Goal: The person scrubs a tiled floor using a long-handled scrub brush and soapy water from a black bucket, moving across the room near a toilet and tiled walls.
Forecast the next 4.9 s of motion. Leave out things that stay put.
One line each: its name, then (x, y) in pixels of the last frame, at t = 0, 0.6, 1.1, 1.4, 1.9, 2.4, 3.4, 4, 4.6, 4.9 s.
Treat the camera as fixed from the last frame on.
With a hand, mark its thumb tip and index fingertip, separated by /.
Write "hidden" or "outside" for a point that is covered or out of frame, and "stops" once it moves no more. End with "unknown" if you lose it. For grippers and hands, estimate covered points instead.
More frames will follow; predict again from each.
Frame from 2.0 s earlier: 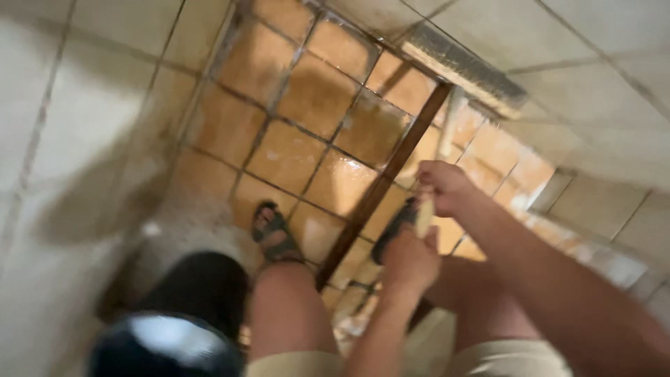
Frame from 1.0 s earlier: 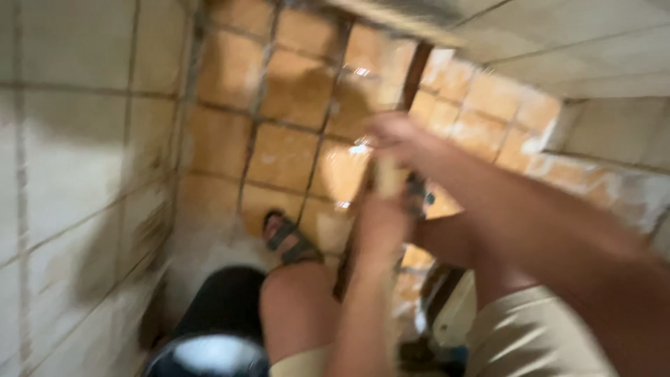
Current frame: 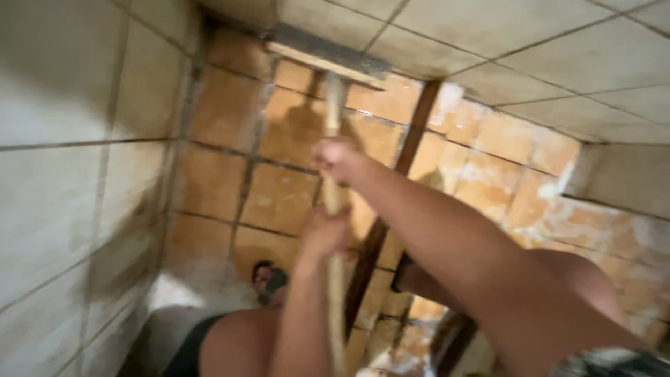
long-handled wooden scrub brush: (334, 117) (361, 128) (369, 121) (388, 125) (391, 123) (419, 142) (381, 126) (435, 144) (488, 150) (348, 112)
left hand: (365, 200)/(359, 214) (373, 218)/(366, 229) (383, 220)/(378, 232) (405, 220)/(398, 198) (409, 223)/(401, 222) (431, 228)/(427, 238) (396, 226)/(396, 241) (464, 266)/(449, 261) (502, 265)/(483, 273) (377, 247)/(367, 249)
right hand: (315, 151)/(321, 148) (351, 159)/(349, 161) (352, 164)/(352, 165) (363, 148)/(367, 143) (369, 154)/(366, 154) (364, 161)/(367, 162) (361, 155)/(363, 152) (414, 178)/(411, 174) (430, 172)/(435, 171) (343, 138)/(344, 134)

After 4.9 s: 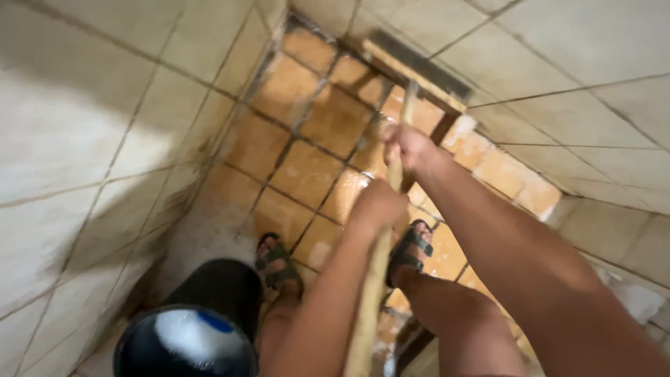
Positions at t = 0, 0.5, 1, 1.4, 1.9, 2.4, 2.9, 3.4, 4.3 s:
long-handled wooden scrub brush: (405, 113) (366, 47) outside outside outside outside outside outside outside
left hand: (406, 207)/(397, 209) (335, 236)/(336, 234) (204, 204)/(244, 236) (252, 33)/(251, 114) outside outside/(209, 66) (129, 22)/(160, 81) (207, 17)/(200, 95) (201, 45)/(200, 99)
right hand: (390, 136)/(392, 132) (345, 91)/(352, 89) (272, 57)/(280, 58) (259, 24)/(268, 25) outside outside outside outside outside

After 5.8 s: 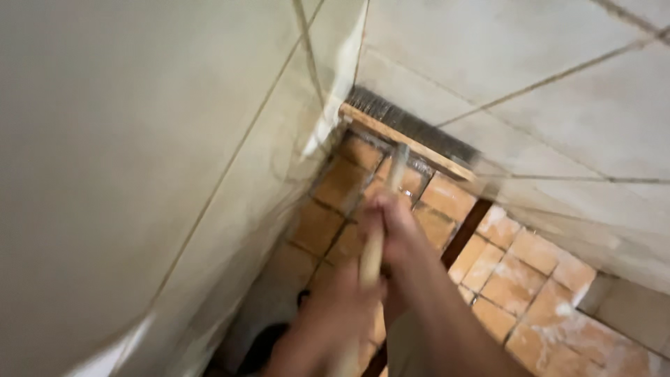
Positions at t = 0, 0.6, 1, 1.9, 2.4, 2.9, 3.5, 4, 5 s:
long-handled wooden scrub brush: (395, 176) (363, 204) (357, 203) (360, 169) (360, 168) (363, 159) (404, 174) (374, 202) (365, 140)
left hand: (373, 286)/(380, 277) (357, 313)/(344, 291) (364, 304)/(347, 303) (358, 271)/(359, 275) (363, 261)/(370, 261) (373, 247)/(379, 250) (431, 277)/(432, 267) (432, 286)/(430, 273) (390, 212)/(397, 226)
right hand: (375, 204)/(381, 207) (336, 227)/(338, 235) (331, 227)/(338, 238) (340, 199)/(343, 216) (345, 199)/(350, 215) (357, 198)/(351, 196) (391, 198)/(402, 206) (373, 228)/(381, 237) (362, 163)/(359, 167)

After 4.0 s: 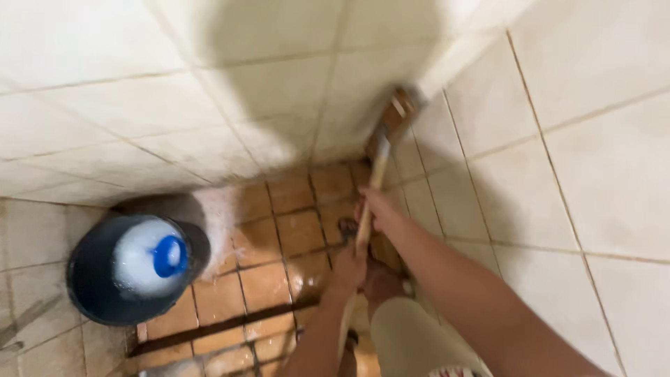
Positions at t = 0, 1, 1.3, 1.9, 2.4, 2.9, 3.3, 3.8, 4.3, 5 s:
long-handled wooden scrub brush: (377, 173) (391, 156) (390, 155) (395, 150) (404, 144) (393, 154) (393, 154) (388, 149) (377, 166) (383, 169)
left hand: (364, 239)/(363, 242) (369, 201)/(360, 219) (370, 201)/(364, 225) (376, 204)/(369, 224) (380, 199)/(374, 226) (365, 204)/(363, 216) (366, 213)/(364, 220) (370, 183)/(368, 199) (361, 196)/(361, 200) (367, 195)/(363, 205)
right hand: (362, 187)/(360, 196) (377, 167)/(373, 168) (377, 165)/(378, 168) (385, 168)/(388, 170) (393, 164)/(389, 162) (382, 167)/(379, 164) (380, 164)/(380, 166) (377, 165)/(379, 167) (367, 174)/(364, 176) (367, 174)/(368, 180)

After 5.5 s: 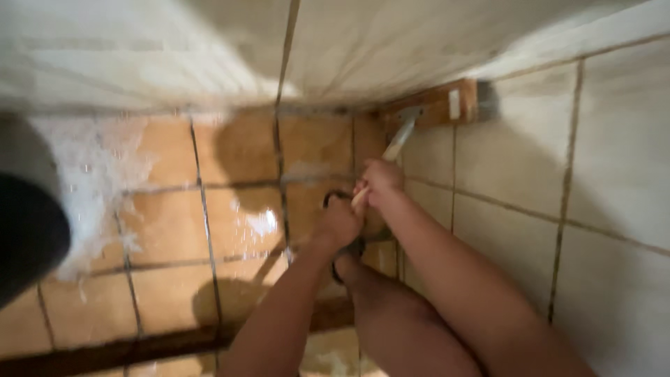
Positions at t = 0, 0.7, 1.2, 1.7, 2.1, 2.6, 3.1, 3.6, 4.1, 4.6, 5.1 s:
long-handled wooden scrub brush: (393, 150) (413, 220) (417, 326) (375, 343) (499, 276) (472, 252) (469, 239) (447, 245) (488, 266) (492, 264) outside
left hand: (361, 194)/(356, 202) (379, 265)/(360, 276) outside outside outside outside outside outside outside outside unknown
right hand: (368, 170)/(364, 159) (382, 223)/(381, 225) (374, 299)/(378, 332) (325, 320)/(334, 347) (402, 244)/(407, 266) (380, 214)/(379, 225) (394, 228)/(398, 249) (391, 225)/(392, 240) (416, 236)/(411, 245) (422, 237)/(416, 241) (473, 284)/(501, 339)

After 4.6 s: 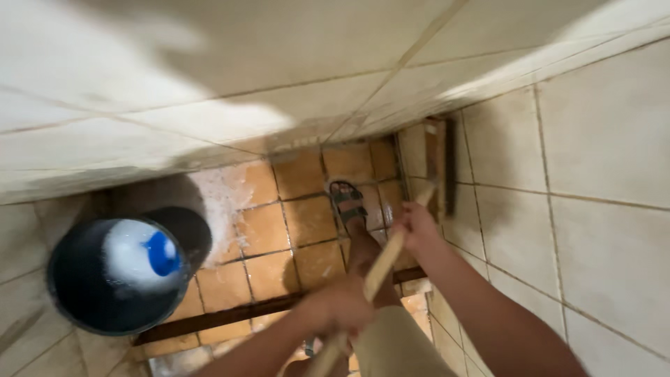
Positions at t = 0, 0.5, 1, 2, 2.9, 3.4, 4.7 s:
long-handled wooden scrub brush: (421, 199) (412, 225) (268, 311) (230, 282) (224, 241) (234, 244) (236, 244)
left hand: (368, 315)/(362, 315) outside/(367, 365) outside outside/(272, 373) (255, 348)/(245, 311) (253, 355)/(260, 344) (260, 368)/(258, 348)
right hand: (405, 201)/(401, 203) (407, 202)/(418, 219) (292, 309)/(288, 309) (259, 281)/(258, 287) (263, 249)/(260, 247) (267, 259)/(267, 259) (284, 267)/(284, 269)

